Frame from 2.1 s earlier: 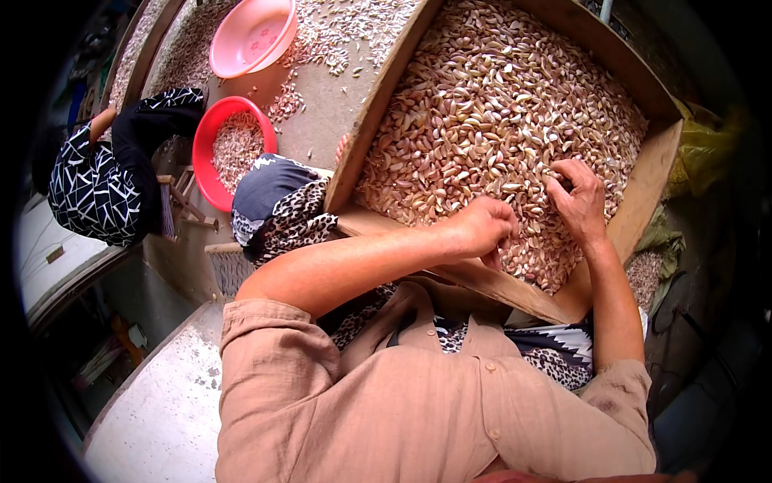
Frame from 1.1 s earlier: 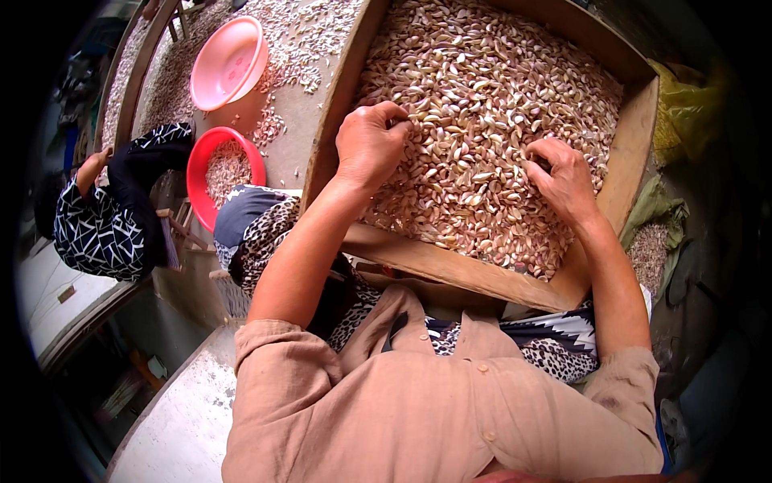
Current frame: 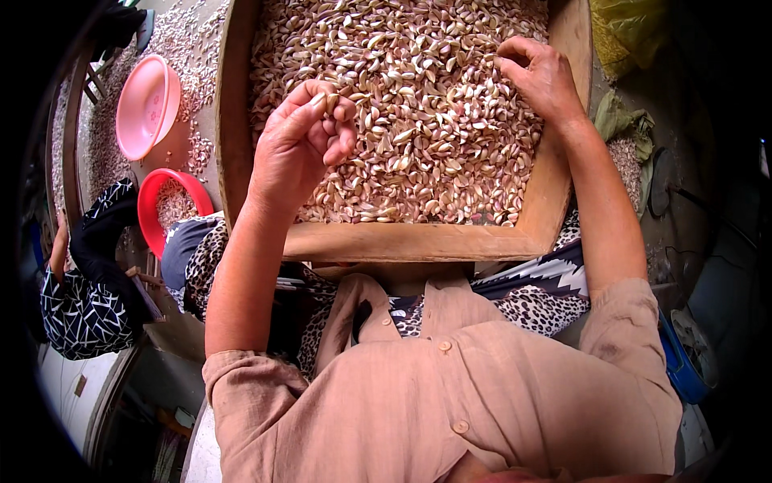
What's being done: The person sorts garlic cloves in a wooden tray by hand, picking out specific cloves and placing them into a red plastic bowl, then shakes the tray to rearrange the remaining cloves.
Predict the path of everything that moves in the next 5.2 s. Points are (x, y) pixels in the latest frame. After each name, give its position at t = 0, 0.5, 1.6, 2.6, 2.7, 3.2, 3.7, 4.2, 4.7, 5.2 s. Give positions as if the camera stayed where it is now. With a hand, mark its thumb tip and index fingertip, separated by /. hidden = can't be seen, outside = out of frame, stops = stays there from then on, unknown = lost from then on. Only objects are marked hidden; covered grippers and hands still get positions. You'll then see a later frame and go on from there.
left hand: (317, 97)/(334, 96) (275, 83)/(297, 95) (296, 81)/(316, 94) (271, 81)/(292, 82) (269, 82)/(289, 84) (271, 84)/(289, 85) (283, 85)/(300, 88) (288, 88)/(306, 92) (292, 90)/(310, 95) (294, 87)/(312, 90)
right hand: (503, 60)/(503, 53) (497, 69)/(494, 59) (466, 111)/(461, 103) (505, 48)/(518, 25) (503, 46)/(520, 23) (477, 54)/(500, 27) (410, 163)/(396, 118) (513, 90)/(504, 78) (516, 159)/(519, 155) (504, 173)/(511, 169)

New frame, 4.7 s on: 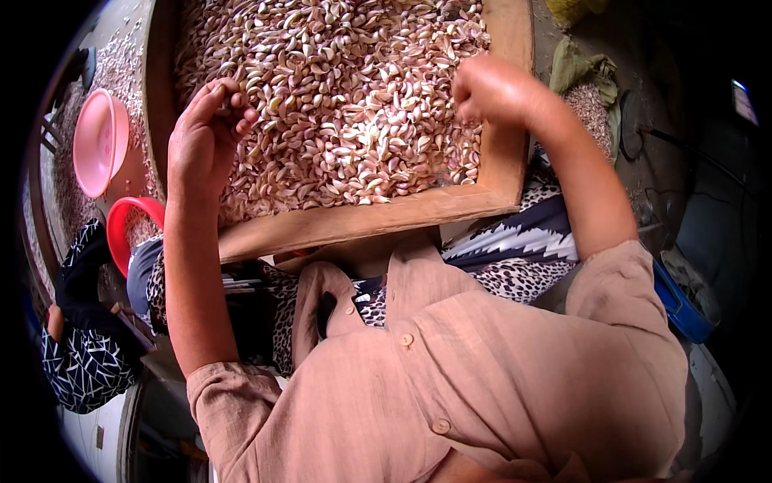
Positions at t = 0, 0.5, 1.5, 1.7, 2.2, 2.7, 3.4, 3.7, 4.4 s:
left hand: (216, 86)/(235, 86) (218, 82)/(236, 81) (325, 113)/(355, 132) (328, 117)/(344, 142) (346, 133)/(353, 157) (336, 127)/(345, 148) (337, 131)/(343, 149) (344, 139)/(350, 151) (304, 108)/(318, 111)
right hand: (468, 113)/(471, 108) (458, 129)/(466, 125) (354, 120)/(355, 112) (425, 40)/(421, 38) (461, 47)/(446, 35) (415, 139)/(376, 144) (460, 43)/(445, 37) (457, 47)/(440, 41) (450, 36)/(438, 27)

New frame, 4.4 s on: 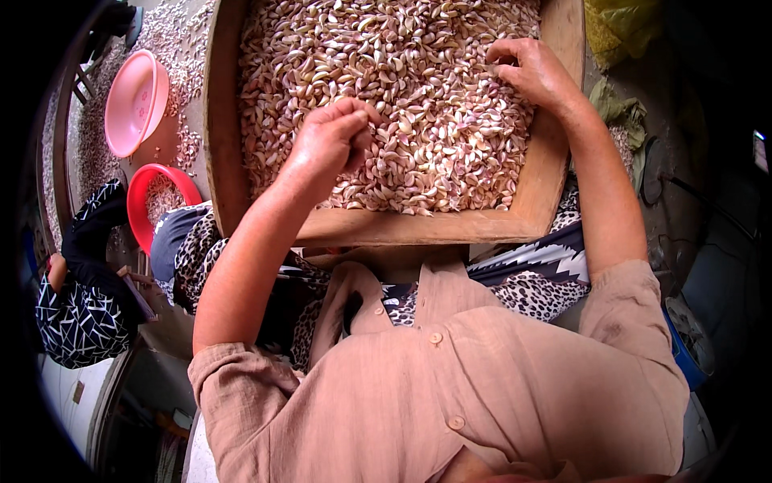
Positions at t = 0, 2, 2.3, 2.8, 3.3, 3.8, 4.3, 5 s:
left hand: (365, 112)/(377, 118) (230, 66)/(253, 56) (248, 68)/(269, 63) (245, 66)/(264, 60) (247, 66)/(268, 60) (250, 66)/(271, 61) (256, 71)/(276, 62) (265, 71)/(284, 66)
right hand: (503, 68)/(493, 57) (484, 106)/(481, 97) (494, 72)/(488, 66) (481, 68)/(470, 57) (484, 75)/(473, 65) (489, 85)/(472, 75) (505, 70)/(487, 63) (505, 94)/(492, 83)

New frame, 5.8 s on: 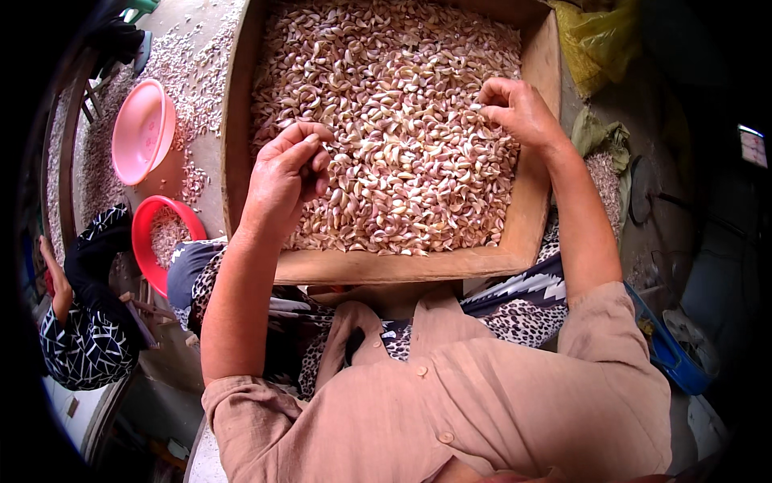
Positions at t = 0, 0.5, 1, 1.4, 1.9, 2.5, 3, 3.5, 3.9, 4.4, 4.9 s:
garlic clove: (476, 107) (476, 108) (453, 121) (409, 162) (402, 167) (399, 172) (398, 176) (395, 183) (393, 189) (392, 185) hidden
left hand: (315, 136)/(329, 136) (350, 155)/(361, 157) (379, 164)/(387, 171) (414, 170)/(414, 179) (407, 174)/(403, 177) (400, 182)/(394, 184) (401, 184)/(395, 186) (395, 190)/(393, 191) (393, 197)/(390, 199) (392, 191)/(392, 194) (390, 174)/(387, 193)
right hand: (486, 113)/(485, 108) (482, 115)/(479, 108) (462, 123)/(451, 111) (420, 162)/(413, 154) (414, 166)/(403, 163) (409, 172)/(399, 164) (410, 175)/(398, 164) (405, 184)/(400, 178) (406, 190)/(401, 183) (401, 189)/(400, 182) (425, 151)/(421, 143)

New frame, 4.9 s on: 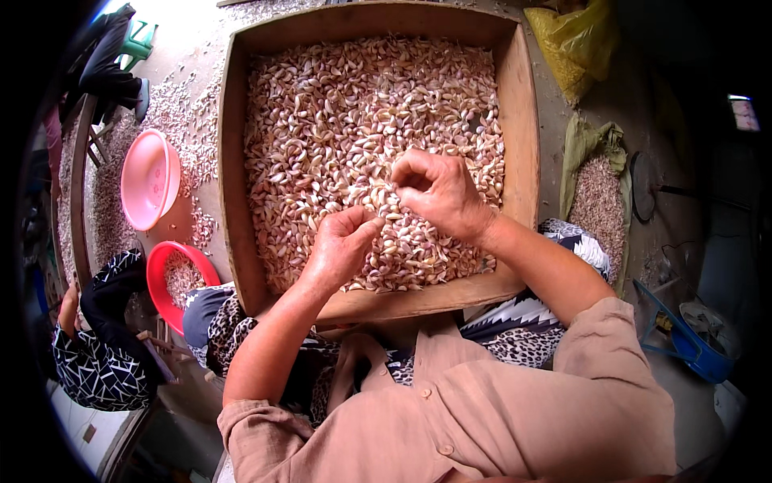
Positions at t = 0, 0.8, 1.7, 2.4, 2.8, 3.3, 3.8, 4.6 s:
left hand: (378, 217)/(377, 234) (365, 214)/(376, 222) (379, 220)/(389, 228) (368, 204)/(390, 232) (365, 203)/(372, 236) (365, 205)/(372, 241) (377, 213)/(380, 250) (414, 256)/(405, 282)
right hand: (406, 192)/(401, 186) (477, 148)/(466, 139) (441, 150)/(442, 150) (383, 241)/(376, 230) (408, 181)/(404, 157) (304, 96)/(313, 59) (294, 174)/(287, 149) (474, 167)/(474, 162)

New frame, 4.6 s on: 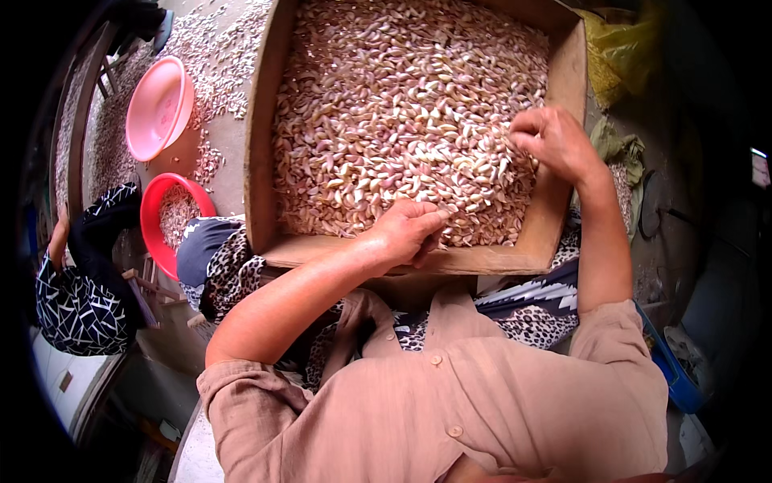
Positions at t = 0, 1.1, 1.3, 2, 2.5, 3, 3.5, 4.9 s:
garlic clove: hidden hidden hidden (457, 112) (444, 124) (428, 148) (423, 150) hidden
left hand: (447, 213)/(434, 239) (449, 216)/(448, 238) (449, 214)/(448, 237) (450, 214)/(442, 237) (430, 167)/(435, 181) (422, 146)/(429, 159) (414, 152)/(427, 163) (450, 221)/(452, 232)
right hand: (520, 137)/(519, 133) (462, 127)/(451, 107) (459, 125)/(450, 108) (461, 115)/(464, 110) (453, 125)/(447, 119) (438, 139)/(430, 149) (436, 149)/(423, 147) (504, 101)/(499, 93)

